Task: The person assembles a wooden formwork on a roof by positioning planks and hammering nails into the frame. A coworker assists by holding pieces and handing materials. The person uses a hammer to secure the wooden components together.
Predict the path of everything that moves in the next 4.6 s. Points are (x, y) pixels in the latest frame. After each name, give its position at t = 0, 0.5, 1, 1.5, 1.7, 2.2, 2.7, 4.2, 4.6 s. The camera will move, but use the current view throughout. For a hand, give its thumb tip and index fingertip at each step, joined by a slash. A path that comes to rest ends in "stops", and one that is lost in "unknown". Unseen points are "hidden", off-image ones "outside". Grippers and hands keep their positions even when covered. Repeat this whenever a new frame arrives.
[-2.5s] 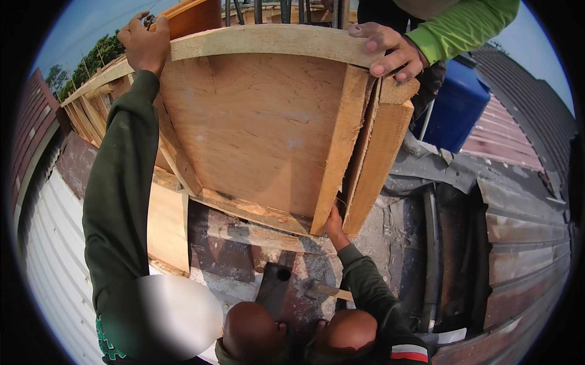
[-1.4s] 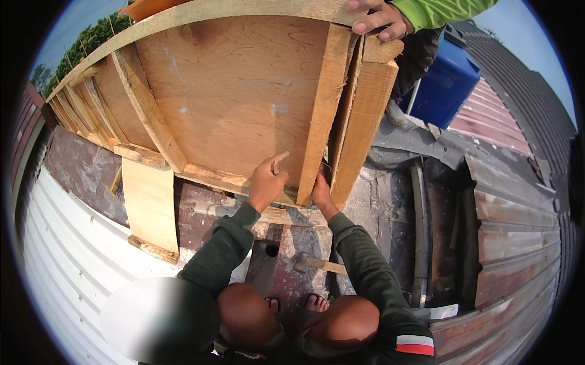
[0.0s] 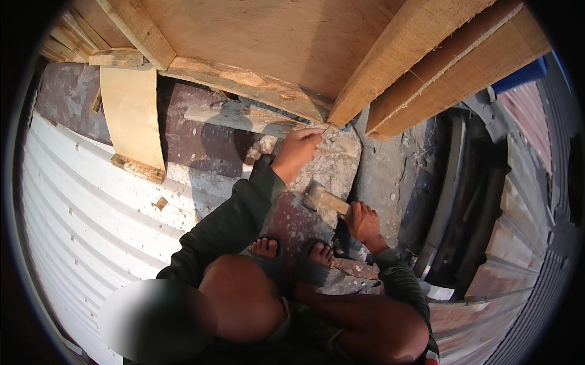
hatchet with wooden handle: (331, 202) (349, 199) (353, 196) (355, 193) (346, 202) (343, 192) (346, 188) (344, 182) (343, 201)
long metal nail: (322, 132) (329, 132) (331, 126) (333, 127) (335, 129) (334, 136) stops
left hand: (323, 134)/(325, 134) (331, 135)/(333, 136) (338, 133)/(341, 135) (341, 134)/(344, 137) (341, 135)/(344, 137) (340, 135)/(341, 135) (340, 132)/(341, 132) (338, 130)/(336, 132) (322, 100)/(323, 98)
right hand: (343, 217)/(352, 206) (355, 217)/(366, 204) (362, 214)/(373, 198) (363, 212)/(376, 192) (358, 220)/(372, 197) (359, 217)/(374, 196) (364, 210)/(380, 191) (364, 204)/(381, 186) (362, 212)/(382, 197)

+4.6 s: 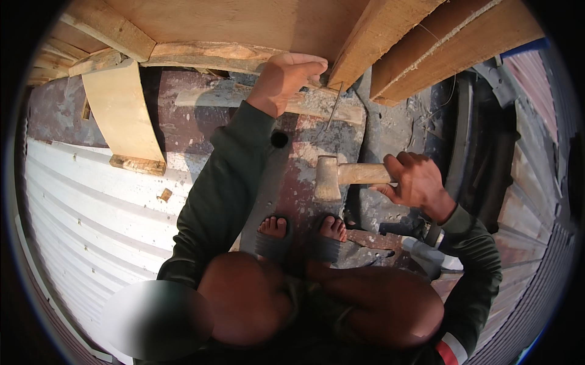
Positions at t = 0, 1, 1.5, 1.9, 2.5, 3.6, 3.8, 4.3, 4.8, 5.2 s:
hatchet with wooden handle: (352, 174) (322, 227) (340, 290) (377, 273) (275, 219) (276, 120) (250, 179) (258, 149) (267, 117) (259, 159)
long metal nail: (335, 104) (335, 104) hidden hidden hidden hidden hidden (334, 113) (330, 118) (332, 118)
right hand: (373, 185)/(394, 167) (332, 260)/(339, 254) (325, 321)/(333, 313) (352, 290)/(344, 283) (251, 204)/(243, 196) (259, 93)/(253, 96) (256, 111)/(251, 115) (240, 106)/(243, 111) (244, 80)/(241, 84) (251, 91)/(247, 91)

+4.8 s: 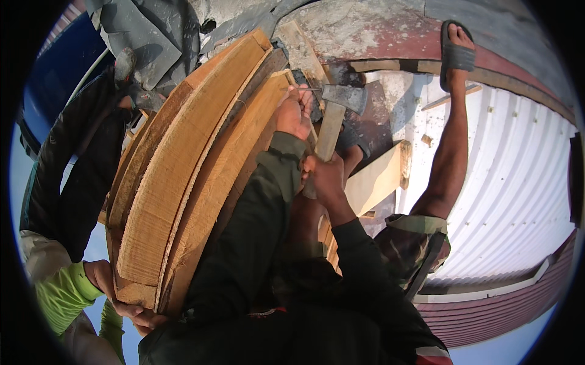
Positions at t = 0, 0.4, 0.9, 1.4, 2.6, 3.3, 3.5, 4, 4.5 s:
hatchet with wooden handle: (332, 125) (361, 122) (333, 121) (398, 136) (322, 132) (332, 121) (440, 143) (420, 139) (326, 132)
left hand: (289, 86)/(301, 85) (289, 85)/(300, 84) (288, 85)/(297, 83) (287, 86)/(297, 84) (240, 137)/(251, 133) (243, 136)/(252, 134) (242, 140)/(251, 138) (242, 139)/(254, 140) (240, 139)/(255, 143)
right hand: (317, 156)/(320, 151) (320, 151)/(322, 149) (339, 146)/(341, 143) (350, 144)/(351, 145) (341, 149)/(345, 149) (353, 149)/(361, 141) (391, 149)/(392, 147) (364, 138)/(373, 132) (341, 148)/(342, 145)

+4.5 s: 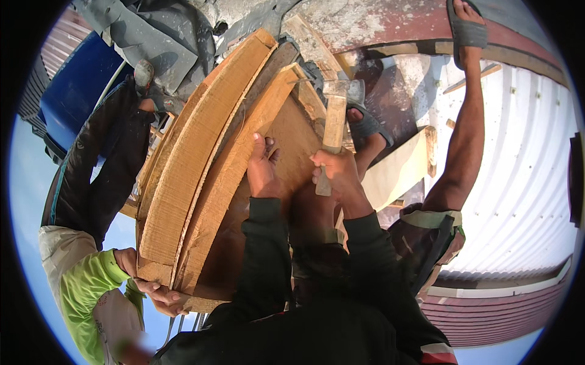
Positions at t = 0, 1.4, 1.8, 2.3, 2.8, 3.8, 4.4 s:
hatchet with wooden handle: (335, 119) (332, 114) (424, 103) (366, 99) outside (341, 56) (309, 42)
left hand: (254, 128)/(269, 132) (255, 130)/(269, 136) (314, 89)/(295, 79) (294, 84)/(268, 78) (296, 101)/(265, 93) (292, 107)/(272, 104) (283, 116)/(269, 119)
right hand: (351, 134)/(353, 131) (386, 140)/(322, 149) (388, 120)/(389, 117) (340, 136)/(339, 133) (313, 6)/outside (326, 90)/(331, 81) (325, 60)/(329, 59)

